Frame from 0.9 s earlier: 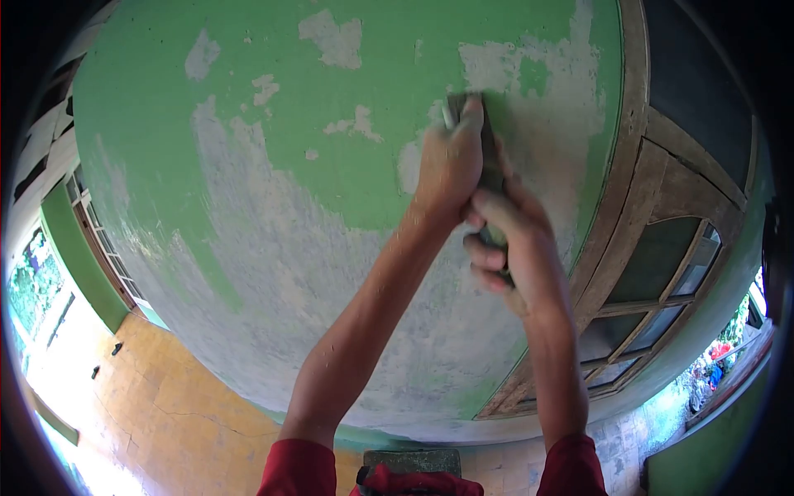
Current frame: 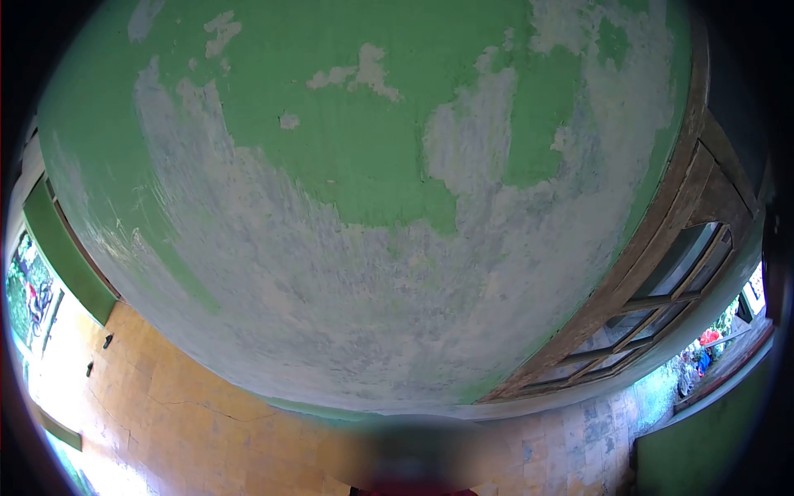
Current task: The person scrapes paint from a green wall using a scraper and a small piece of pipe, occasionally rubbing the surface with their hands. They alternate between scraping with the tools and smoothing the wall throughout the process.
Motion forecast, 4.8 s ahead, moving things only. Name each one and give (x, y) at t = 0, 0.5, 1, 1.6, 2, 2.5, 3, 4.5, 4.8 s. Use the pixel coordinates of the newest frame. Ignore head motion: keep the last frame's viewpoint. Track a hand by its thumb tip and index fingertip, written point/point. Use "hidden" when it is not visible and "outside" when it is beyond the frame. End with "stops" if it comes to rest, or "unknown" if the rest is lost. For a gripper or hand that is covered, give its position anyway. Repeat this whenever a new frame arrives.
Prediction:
metal paint scraper with green handle: (443, 385) (422, 412) (478, 310) (481, 283) (476, 307) (479, 301) (480, 296) (486, 275) (471, 329)
small gray piece of pipe: (403, 359) (388, 394) (438, 292) (442, 254) (441, 275) (440, 263) (441, 250) (444, 212) (440, 296)

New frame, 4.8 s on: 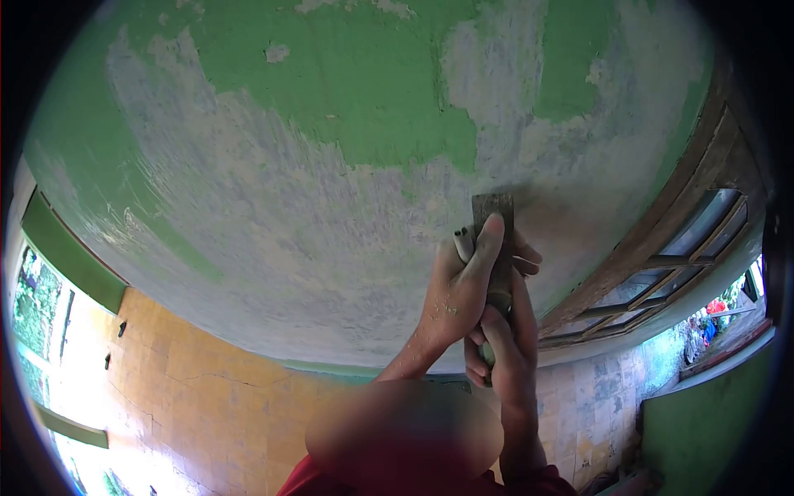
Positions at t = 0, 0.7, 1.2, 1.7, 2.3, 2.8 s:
metal paint scraper with green handle: (499, 283) (499, 256) (497, 261) (504, 257) (503, 253) (506, 234)
small gray piece of pipe: (464, 246) (457, 218) (458, 223) (462, 214) (462, 203) (462, 182)
left hand: (492, 203)/(519, 249) (490, 176)/(514, 237) (492, 175)/(517, 235) (500, 178)/(517, 234) (498, 166)/(515, 229) (500, 157)/(514, 219)
right hand: (489, 309)/(494, 252) (484, 294)/(491, 236) (488, 296)/(503, 232) (492, 293)/(482, 259) (487, 292)/(486, 241) (486, 283)/(500, 220)

